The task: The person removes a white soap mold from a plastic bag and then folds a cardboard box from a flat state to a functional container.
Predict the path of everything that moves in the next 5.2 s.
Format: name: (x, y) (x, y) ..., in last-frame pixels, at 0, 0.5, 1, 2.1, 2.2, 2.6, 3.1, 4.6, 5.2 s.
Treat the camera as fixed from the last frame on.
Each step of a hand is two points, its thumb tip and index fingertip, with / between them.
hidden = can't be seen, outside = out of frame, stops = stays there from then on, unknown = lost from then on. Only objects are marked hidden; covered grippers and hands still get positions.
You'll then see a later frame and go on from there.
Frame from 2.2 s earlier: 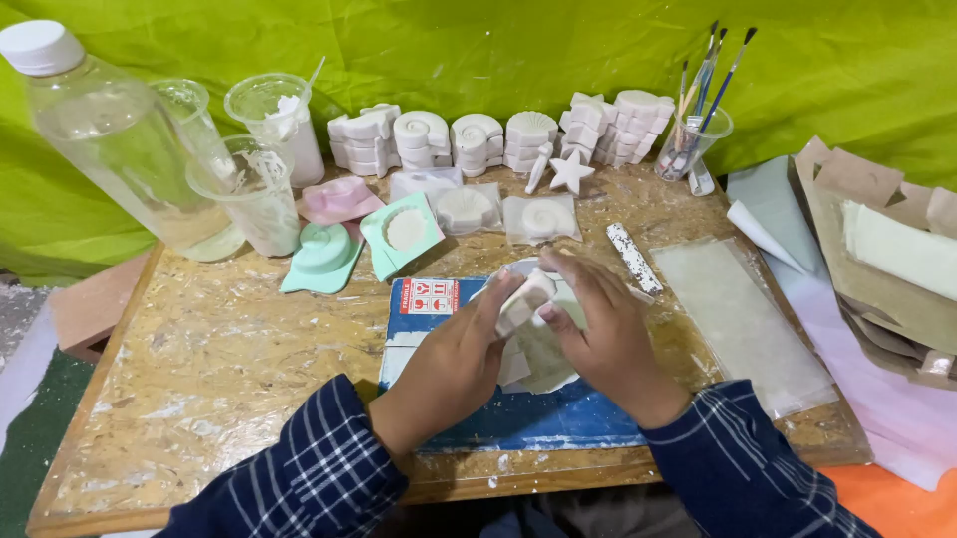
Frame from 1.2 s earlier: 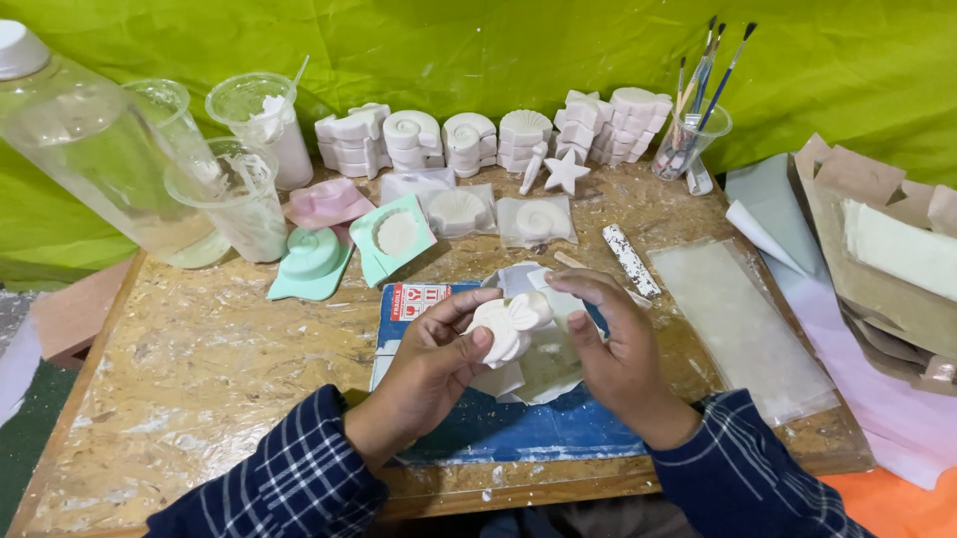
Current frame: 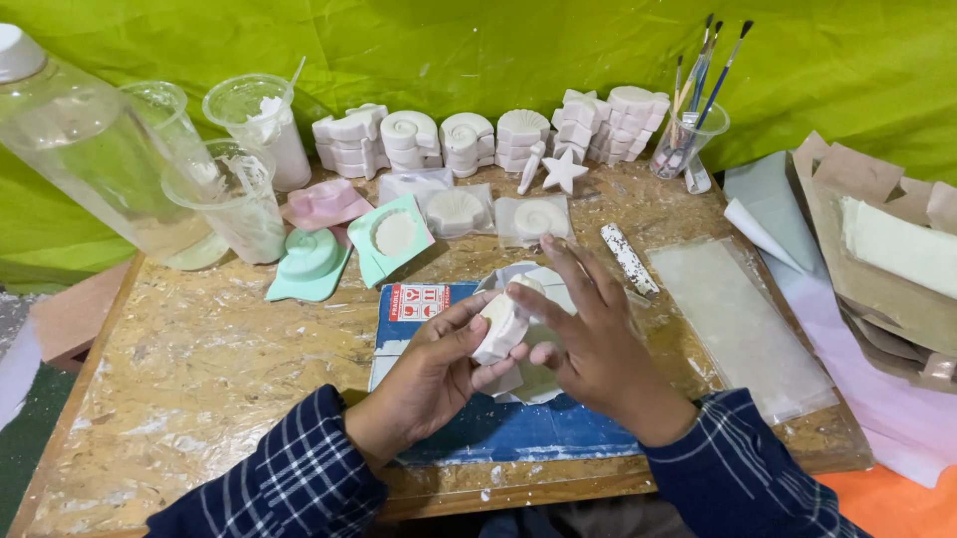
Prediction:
white fish-shaped plaster cast: (502, 323) (506, 317) (512, 333) (509, 337) (509, 340) (506, 343) (510, 343) (521, 325) (493, 338)
clear plastic bag: (742, 330) (742, 330) (742, 330) (742, 330) (742, 330) (742, 330) (742, 330) (742, 330) (721, 323)
left hand: (485, 322)/(507, 295) (492, 328)/(499, 295) (517, 357)/(499, 291) (513, 363)/(490, 290) (518, 367)/(497, 289) (515, 365)/(486, 278) (516, 366)/(489, 281) (513, 357)/(534, 309) (473, 328)/(502, 323)
right hand: (538, 362)/(510, 285) (543, 326)/(540, 256) (565, 316)/(533, 302) (572, 318)/(527, 295) (561, 360)/(510, 304) (528, 389)/(483, 327) (540, 369)/(487, 320) (528, 352)/(547, 269) (723, 334)/(716, 301)

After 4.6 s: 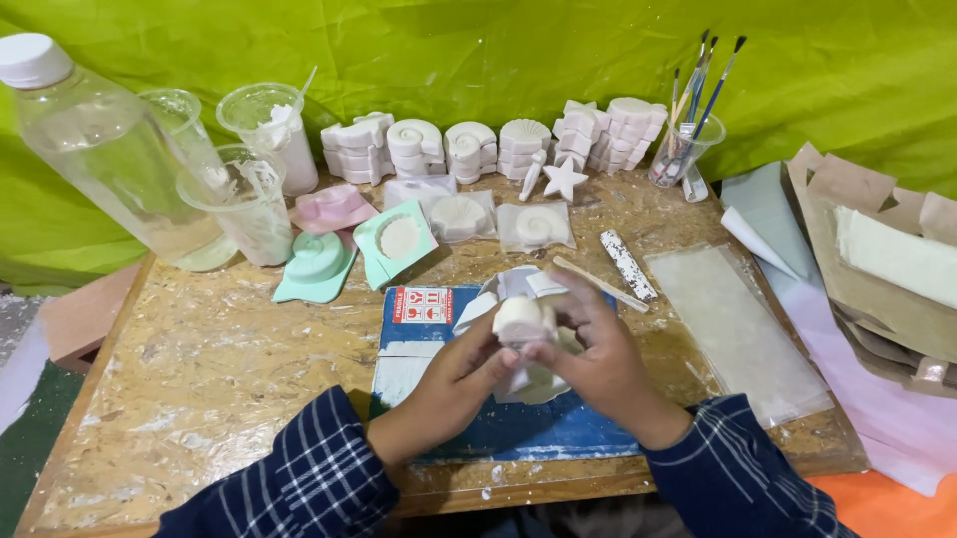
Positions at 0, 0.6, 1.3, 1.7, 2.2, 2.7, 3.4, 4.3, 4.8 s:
white fish-shaped plaster cast: (523, 324) (496, 336) (481, 336) (481, 316) (467, 304) (440, 286) (430, 278) (454, 290) (463, 295)
clear plastic bag: (739, 333) (719, 327) (726, 327) (580, 378) (573, 354) (578, 330) (568, 236) (501, 410) (517, 407)
left hand: (516, 354)/(536, 309) (477, 326)/(505, 323) (468, 308)/(494, 296) (493, 340)/(526, 335) (498, 339)/(497, 346) (473, 321)/(475, 334) (463, 303)/(469, 318) (503, 348)/(496, 327) (499, 341)/(493, 343)
right hand: (530, 351)/(549, 271) (721, 339)/(714, 306) (792, 322)/(781, 310) (592, 406)/(586, 401) (631, 373)/(620, 308) (654, 320)/(657, 319) (662, 221)/(655, 226) (519, 333)/(511, 336) (534, 340)/(551, 346)

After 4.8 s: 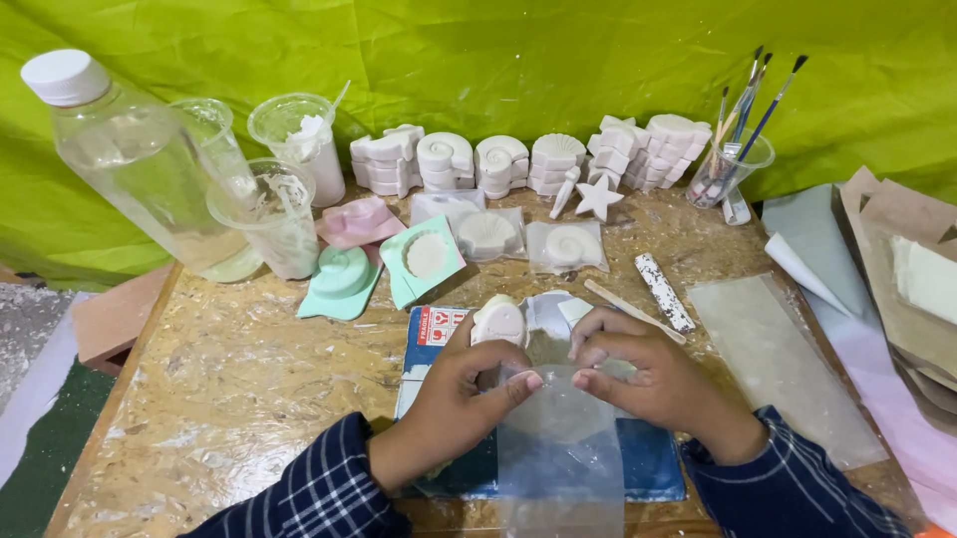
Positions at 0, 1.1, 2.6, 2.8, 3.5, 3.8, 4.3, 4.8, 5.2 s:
white fish-shaped plaster cast: (499, 326) (509, 333) (635, 277) (627, 278) (595, 344) (594, 350) (580, 368) (573, 391) (573, 394)
clear plastic bag: (559, 456) (590, 449) (582, 429) (580, 437) (582, 462) (583, 466) (541, 472) (527, 467) (530, 465)
left hand: (538, 377)/(530, 378) (546, 400)/(546, 388) (529, 377)/(527, 389) (540, 385)/(540, 385) (550, 399)/(544, 402) (550, 410)/(544, 407) (536, 395)/(535, 394) (535, 386)/(540, 377) (533, 380)/(534, 378)
right hand: (575, 377)/(590, 383) (572, 365)/(576, 365) (668, 268)/(641, 256) (636, 277)/(633, 247) (600, 358)/(620, 296) (597, 372)/(624, 310) (582, 385)/(570, 342) (573, 398)/(547, 363) (568, 403)/(562, 359)

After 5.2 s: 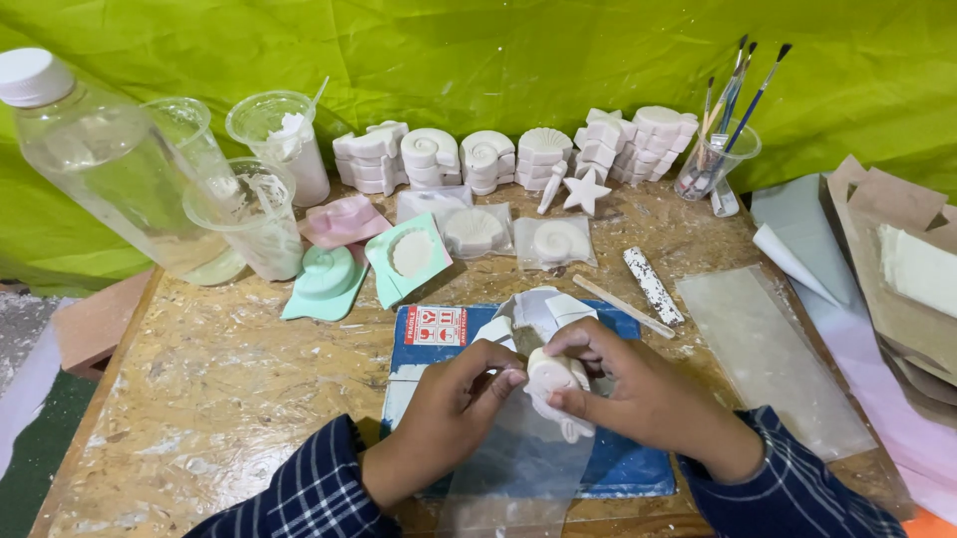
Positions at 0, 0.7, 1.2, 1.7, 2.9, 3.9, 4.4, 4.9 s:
white fish-shaped plaster cast: (559, 390) (566, 385) (564, 382) (552, 369) (546, 421) (542, 378) (540, 367) (534, 363)
clear plastic bag: (516, 463) (548, 454) (557, 455) (543, 454) (545, 468) (559, 450) (577, 438) (551, 415)
left hand: (518, 377)/(519, 376) (528, 376)/(522, 346) (516, 365)/(504, 386) (504, 354)/(492, 377) (511, 358)/(512, 364) (525, 373)/(534, 342) (510, 343)/(519, 349) (499, 308)/(512, 311)
right hand: (554, 400)/(548, 356) (551, 377)/(532, 351) (553, 374)/(527, 352) (553, 360)/(533, 342) (538, 402)/(510, 391) (572, 343)/(566, 344) (554, 375)/(528, 322) (550, 336)/(537, 313)

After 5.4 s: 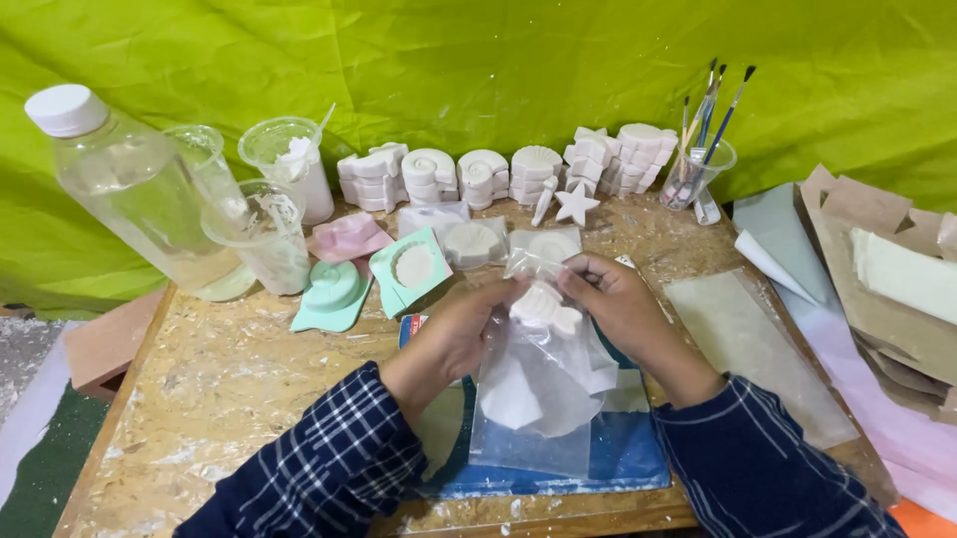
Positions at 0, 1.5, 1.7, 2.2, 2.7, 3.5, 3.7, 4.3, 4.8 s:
white fish-shaped plaster cast: (543, 309) (546, 307) (542, 306) (555, 321) (539, 303) (539, 325) (544, 337) (538, 317) (536, 303)
clear plastic bag: (537, 369) (534, 347) (534, 342) (536, 374) (525, 346) (532, 360) (545, 375) (539, 347) (543, 332)
left hand: (539, 267)/(527, 287) (557, 301)/(522, 273) (541, 291)/(513, 272) (547, 304)/(552, 290) (517, 280)/(534, 284) (533, 295)/(543, 292) (543, 305)/(555, 307) (524, 282)/(538, 277) (512, 268)/(515, 273)
right hand: (559, 277)/(552, 278) (563, 284)/(546, 274) (573, 270)/(548, 263) (576, 262)/(567, 273) (563, 284)/(557, 245) (574, 279)/(585, 240) (579, 274)/(585, 247) (542, 304)/(536, 275) (561, 296)/(581, 240)

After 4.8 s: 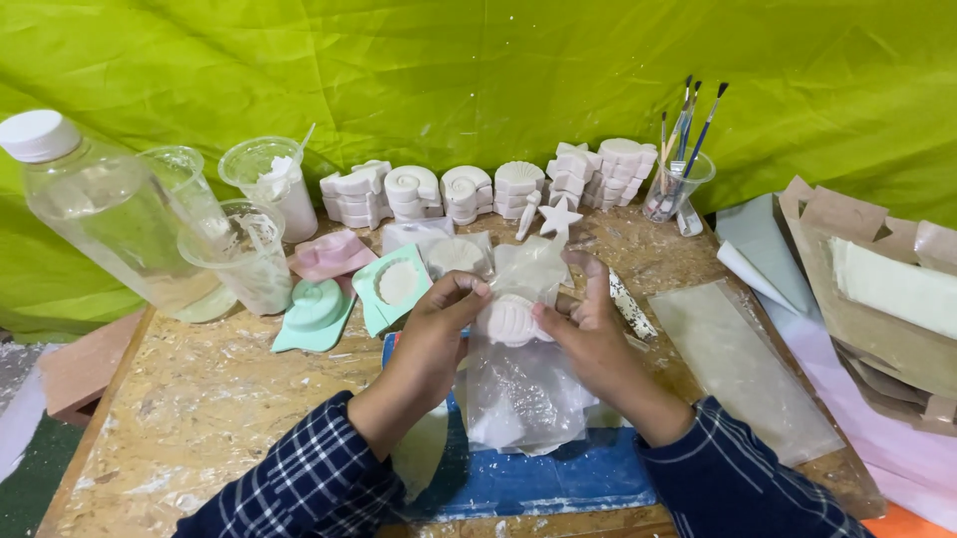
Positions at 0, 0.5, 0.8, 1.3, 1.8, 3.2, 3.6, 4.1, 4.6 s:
white fish-shaped plaster cast: (514, 321) (504, 356) (524, 332) (524, 314) (531, 329) (496, 369) (513, 314) (535, 345) (521, 314)
clear plastic bag: (522, 351) (495, 368) (516, 344) (529, 320) (523, 336) (503, 372) (518, 314) (540, 335) (528, 302)
left hand: (489, 287)/(493, 292) (489, 293)/(491, 298) (510, 300)/(506, 289) (529, 349)/(496, 267) (522, 307)/(519, 287) (484, 288)/(497, 295) (515, 303)/(512, 286) (528, 328)/(524, 335) (480, 287)/(495, 290)
right hand: (540, 314)/(559, 257) (538, 335)/(544, 269) (534, 307)/(539, 258) (559, 298)/(563, 257) (547, 299)/(568, 241) (520, 346)/(506, 326) (547, 297)/(534, 281) (557, 283)/(543, 270) (540, 297)/(532, 276)

